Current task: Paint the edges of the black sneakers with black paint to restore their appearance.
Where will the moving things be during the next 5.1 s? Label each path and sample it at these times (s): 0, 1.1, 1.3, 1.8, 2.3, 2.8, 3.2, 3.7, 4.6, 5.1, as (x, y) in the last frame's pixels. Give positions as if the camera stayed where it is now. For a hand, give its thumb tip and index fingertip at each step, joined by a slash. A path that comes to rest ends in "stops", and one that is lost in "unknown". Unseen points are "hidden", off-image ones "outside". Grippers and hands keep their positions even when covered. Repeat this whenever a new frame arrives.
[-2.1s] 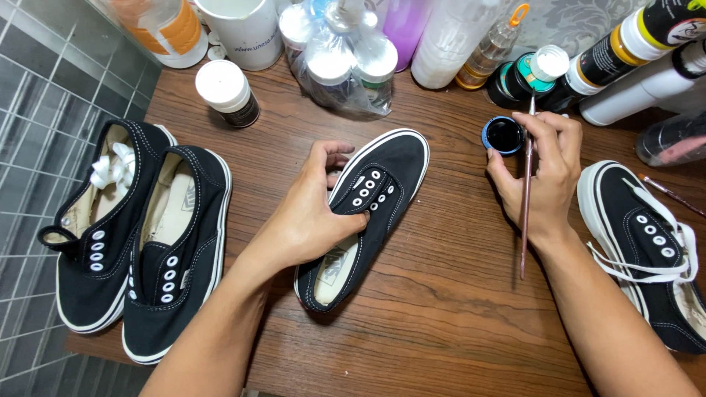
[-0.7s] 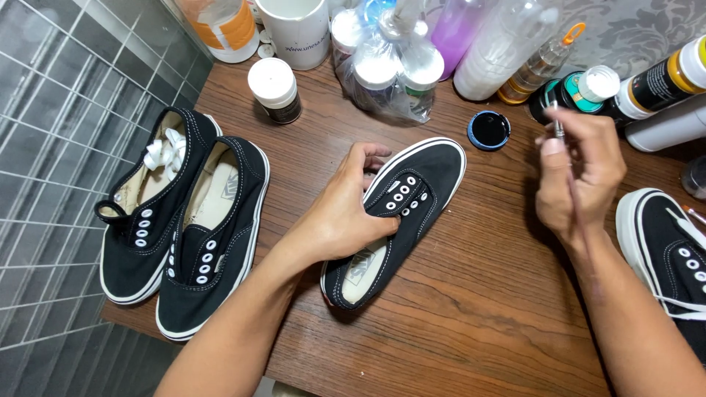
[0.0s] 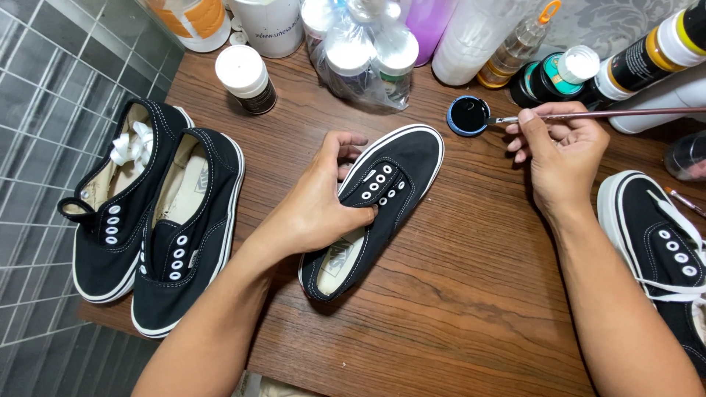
black unlaced canvas sneaker: (374, 210) (374, 209) (374, 209) (374, 209) (374, 210) (374, 210) (373, 209) (371, 206) (398, 206) (398, 208)
long maroon-handled paintbrush: (601, 114) (603, 114) (602, 115) (610, 116) (604, 122) (616, 125) (561, 171) (534, 200) (538, 220) (539, 220)
left hand: (376, 213)/(363, 146) (376, 214)/(364, 146) (378, 214)/(364, 145) (378, 214)/(364, 145) (375, 215)/(364, 147) (375, 213)/(362, 146) (366, 212)/(367, 151) (365, 210)/(365, 143) (389, 208)/(381, 148) (389, 209)/(381, 150)
right hand: (523, 110)/(532, 115) (533, 107)/(541, 113) (528, 108)/(535, 112) (540, 109)/(547, 109) (522, 120)/(527, 117) (544, 116)/(552, 116) (487, 178)/(481, 175) (446, 215)/(456, 208) (451, 235)/(459, 226) (446, 233)/(456, 225)

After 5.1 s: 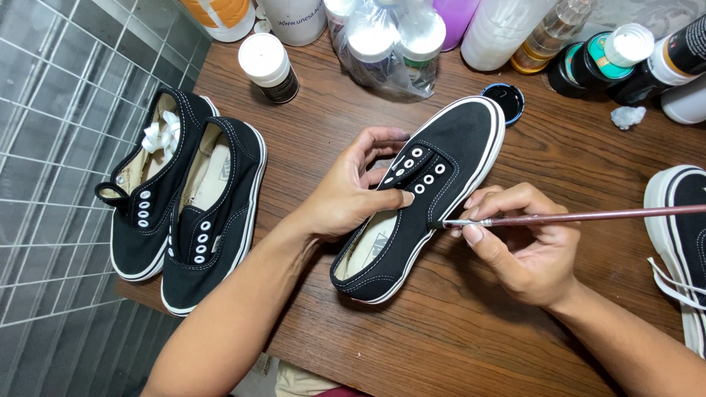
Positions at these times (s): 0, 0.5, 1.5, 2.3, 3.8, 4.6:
black unlaced canvas sneaker: (419, 200) (417, 196) (416, 191) (413, 187) stops
long maroon-handled paintbrush: (574, 216) (570, 210) (581, 195) (574, 195) (571, 196) (578, 203)
left hand: (409, 200)/(403, 139) (409, 198)/(400, 135) (408, 196)/(395, 133) (404, 193)/(394, 127) stops
right hand: (468, 227)/(480, 219) (466, 228)/(477, 218) (474, 206)/(482, 197) (466, 207)/(477, 198) (464, 202)/(472, 193) (466, 200)/(468, 192)

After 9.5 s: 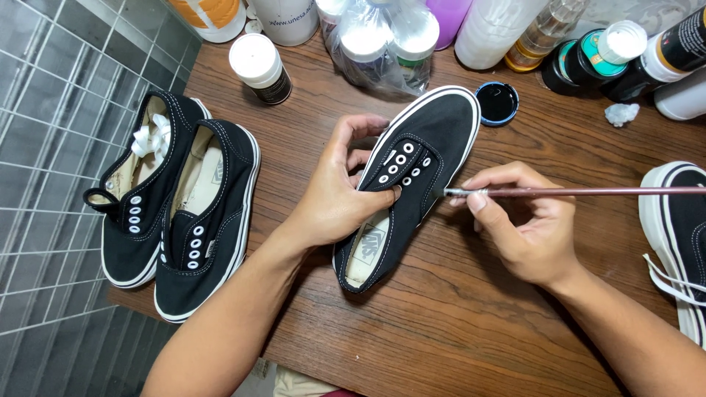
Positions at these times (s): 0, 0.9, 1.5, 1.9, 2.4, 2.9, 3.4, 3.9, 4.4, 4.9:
long maroon-handled paintbrush: (576, 192) (575, 191) (577, 189) (572, 191) (630, 134) (631, 113) (634, 109) (634, 109) (634, 111) (584, 155)
right hand: (469, 196)/(466, 189) (464, 198)/(460, 190) (469, 196)/(465, 186) (466, 202)/(461, 193) (555, 109)/(553, 107) (562, 93)/(564, 94) (560, 95)/(558, 95) (558, 96)/(558, 95) (563, 95)/(564, 95) (499, 170)/(497, 164)

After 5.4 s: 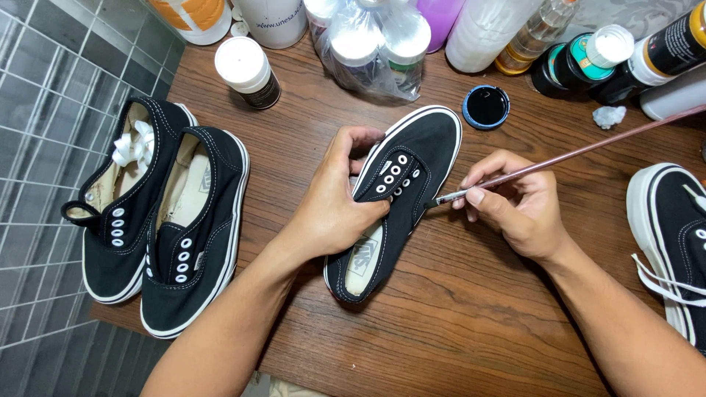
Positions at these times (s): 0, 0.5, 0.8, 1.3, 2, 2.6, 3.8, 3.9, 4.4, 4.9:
long maroon-handled paintbrush: (565, 157) (568, 153) (576, 148) (560, 164) (567, 164) (556, 175) (572, 196) (563, 204) (563, 200) (564, 197)
right hand: (470, 191)/(468, 186) (471, 183)/(471, 178) (488, 162)/(489, 160) (464, 199)/(463, 192) (468, 189)/(470, 183) (458, 207)/(458, 202) (470, 186)/(472, 187) (463, 198)/(465, 200) (463, 198)/(466, 199) (465, 194)/(466, 193)

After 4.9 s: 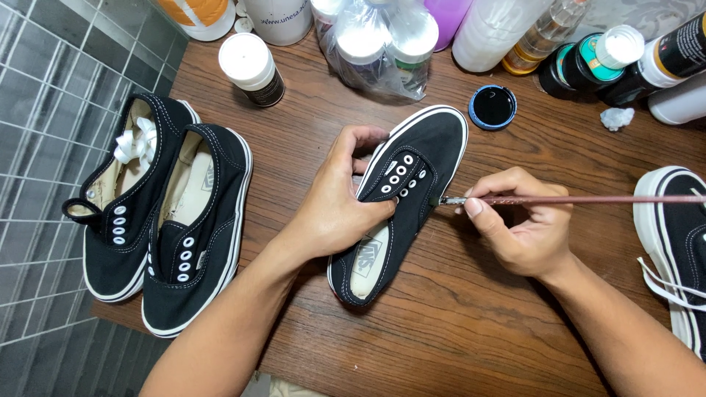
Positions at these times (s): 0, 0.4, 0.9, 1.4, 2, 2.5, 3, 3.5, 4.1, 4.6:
long maroon-handled paintbrush: (574, 200) (582, 203) (595, 192) (611, 202) (607, 207) (609, 199) (605, 208) (598, 204) (591, 236) (589, 281)
right hand: (472, 195)/(473, 195) (474, 187)/(477, 183) (474, 180)/(477, 178) (470, 185)/(471, 182) (462, 199)/(464, 199) (477, 185)/(479, 187) (467, 195)/(469, 195) (461, 204)/(462, 206) (453, 229)/(455, 227) (452, 248)/(454, 249)

